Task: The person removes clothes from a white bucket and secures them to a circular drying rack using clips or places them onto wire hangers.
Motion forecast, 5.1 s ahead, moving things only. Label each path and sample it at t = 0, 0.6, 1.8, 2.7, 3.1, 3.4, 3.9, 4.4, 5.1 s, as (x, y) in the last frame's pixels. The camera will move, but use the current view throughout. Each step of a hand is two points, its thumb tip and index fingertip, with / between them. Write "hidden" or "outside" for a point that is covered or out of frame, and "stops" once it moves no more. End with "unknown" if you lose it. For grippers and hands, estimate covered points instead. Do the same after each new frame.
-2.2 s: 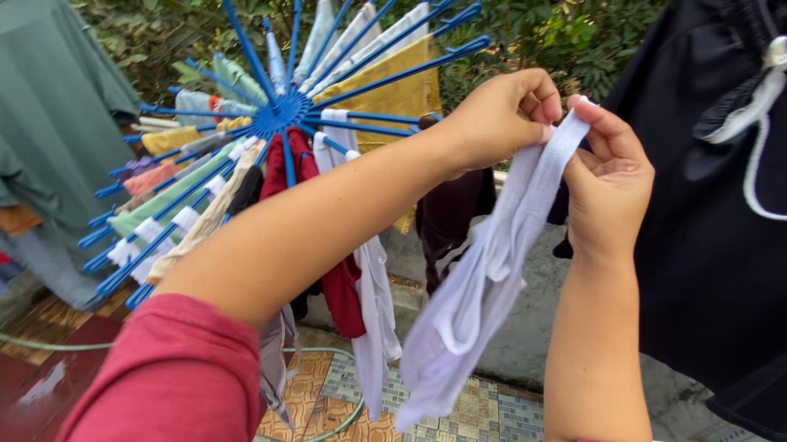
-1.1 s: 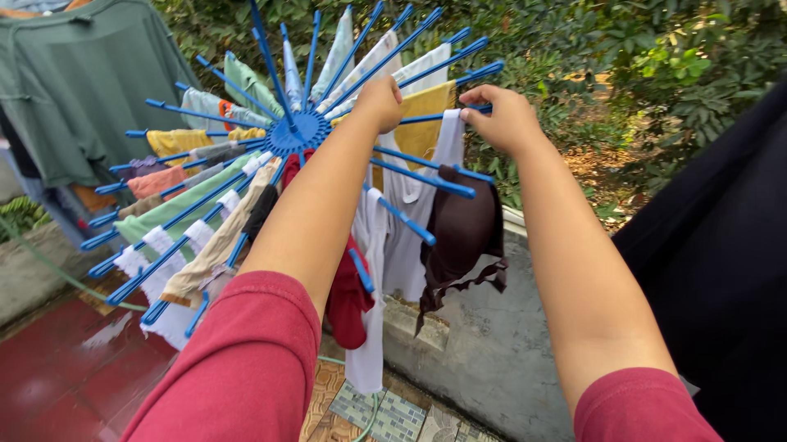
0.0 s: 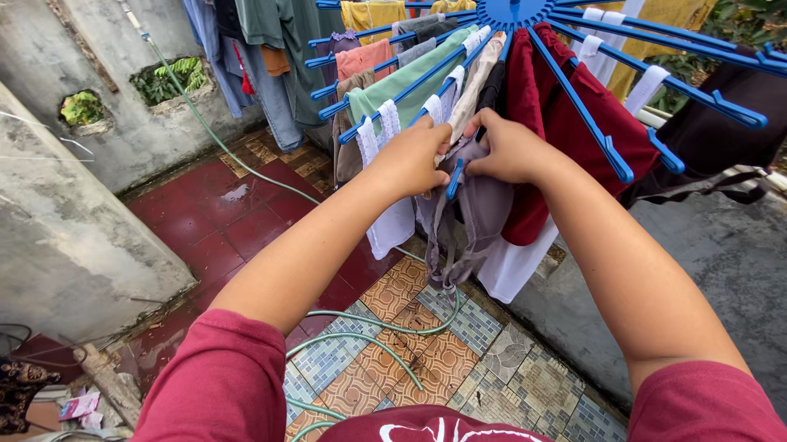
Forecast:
mauve bra: (473, 203) (500, 149) outside (739, 28) (728, 75) (737, 71) (715, 82) stops
blue circular drying rack: (514, 10) (516, 11) (489, 4) outside outside outside outside stops
left hand: (440, 176)/(442, 149) (425, 176)/(432, 146) (594, 126)/(564, 124) (592, 42)/(604, 20) (563, 49)/(575, 48) (591, 69)/(590, 61) (593, 81)/(610, 52) (613, 101)/(604, 75) (669, 184)/(693, 141)
right hand: (469, 178)/(472, 137) (550, 124)/(556, 85) outside (668, 23)/(694, 8) (664, 96)/(690, 82) (656, 99)/(672, 88) (680, 111)/(706, 88) (676, 59)/(704, 8) (742, 171)/outside

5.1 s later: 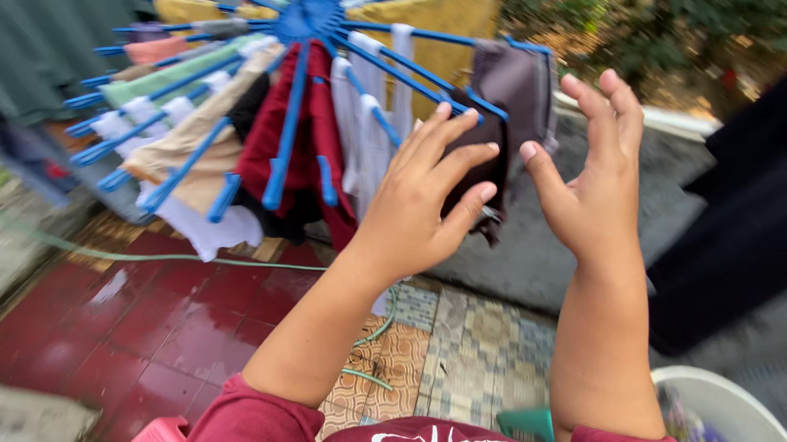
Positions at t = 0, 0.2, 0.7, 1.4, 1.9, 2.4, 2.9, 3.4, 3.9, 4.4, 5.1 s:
purple and yellow patterned cloth: outside outside outside (678, 438) outside (713, 388) (579, 161) (571, 3) outside outside (445, 114)
blue circular drying rack: (307, 17) (307, 17) (307, 17) (307, 17) (307, 17) (307, 17) (307, 17) (224, 30) (262, 45) (282, 29) (252, 28)
left hand: (484, 191)/(484, 149) (572, 275)/(585, 243) outside outside outside (698, 359)/(681, 354) (486, 114)/(478, 83) (415, 136)/(379, 140) outside outside (396, 40)/(380, 44)
right hand: (532, 147)/(570, 93) (620, 253)/(676, 209) outside outside outside (739, 399)/(713, 362) (712, 132)/(599, 109) outside outside outside (464, 86)/(472, 96)

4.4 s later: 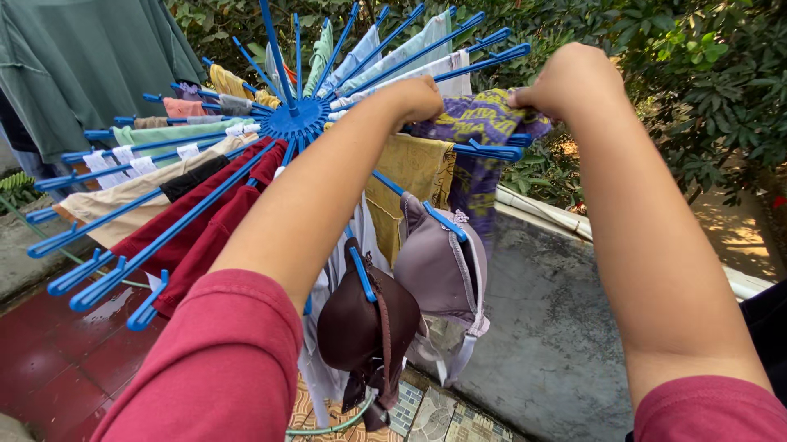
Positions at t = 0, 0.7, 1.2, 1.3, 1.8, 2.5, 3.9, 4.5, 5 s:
purple and yellow patterned cloth: (480, 135) (433, 227) (432, 214) (432, 222) (433, 225) (423, 214) (469, 208) stops
blue circular drying rack: (295, 119) (274, 109) (299, 117) (303, 117) (270, 123) stops
left hand: (437, 113)/(438, 104) (401, 150)/(388, 148) (385, 124)/(380, 127) (400, 128)/(385, 128) (399, 156)/(381, 158) (383, 146)/(371, 141) (345, 115)/(333, 104) outside outside
right hand: (510, 105)/(542, 105) (457, 207)/(464, 217) (408, 160)/(428, 146) (403, 159)/(425, 151) (449, 206)/(463, 196) (420, 189)/(438, 176) (445, 209)/(474, 165) outside/(581, 435) outside

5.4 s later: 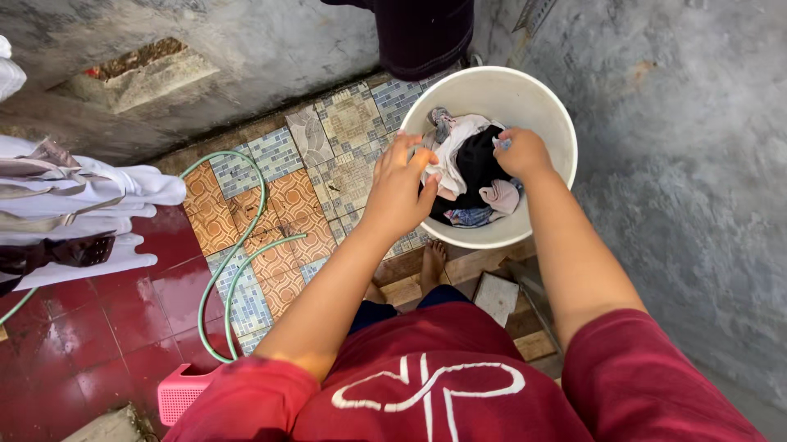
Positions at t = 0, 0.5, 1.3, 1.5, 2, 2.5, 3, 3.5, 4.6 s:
blue floral cloth: (504, 150) (461, 182) (359, 120) (203, 146) outside outside hidden hidden hidden
left hand: (433, 182)/(431, 165) (430, 198)/(428, 183) (333, 107)/(348, 101) (104, 86)/(175, 59) outside unknown
right hand: (493, 155)/(499, 140) (451, 192)/(462, 182) (398, 107)/(385, 102) (245, 65)/(238, 56) outside unknown

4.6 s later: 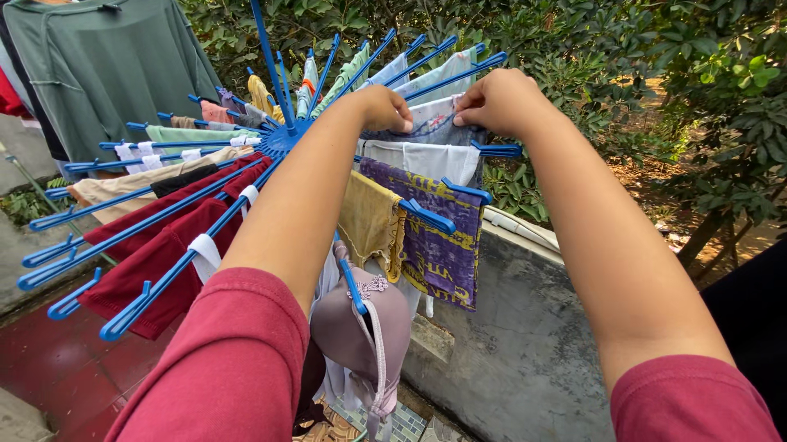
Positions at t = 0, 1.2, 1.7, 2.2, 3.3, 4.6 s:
blue floral cloth: (433, 123) (459, 170) (459, 170) hidden hidden hidden
left hand: (406, 134)/(407, 125) (401, 137)/(394, 115) (392, 337)/(389, 287) outside outside outside
right hand: (457, 129)/(461, 111) (519, 145)/(530, 106) (431, 295)/(455, 225) outside outside outside

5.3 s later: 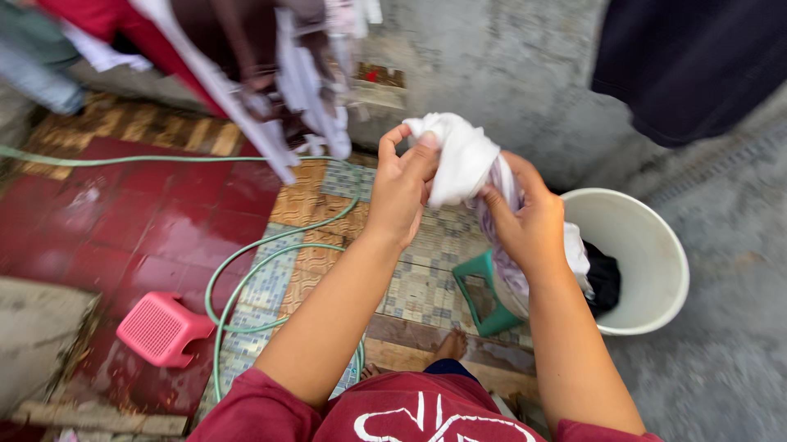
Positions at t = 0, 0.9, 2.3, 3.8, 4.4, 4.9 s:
white shirt with purple zigzags: (473, 172) (132, 303) outside outside outside outside
left hand: (428, 144)/(423, 136) (96, 326)/(85, 317) outside outside outside outside
right hand: (478, 187)/(499, 156) outside outside outside outside outside

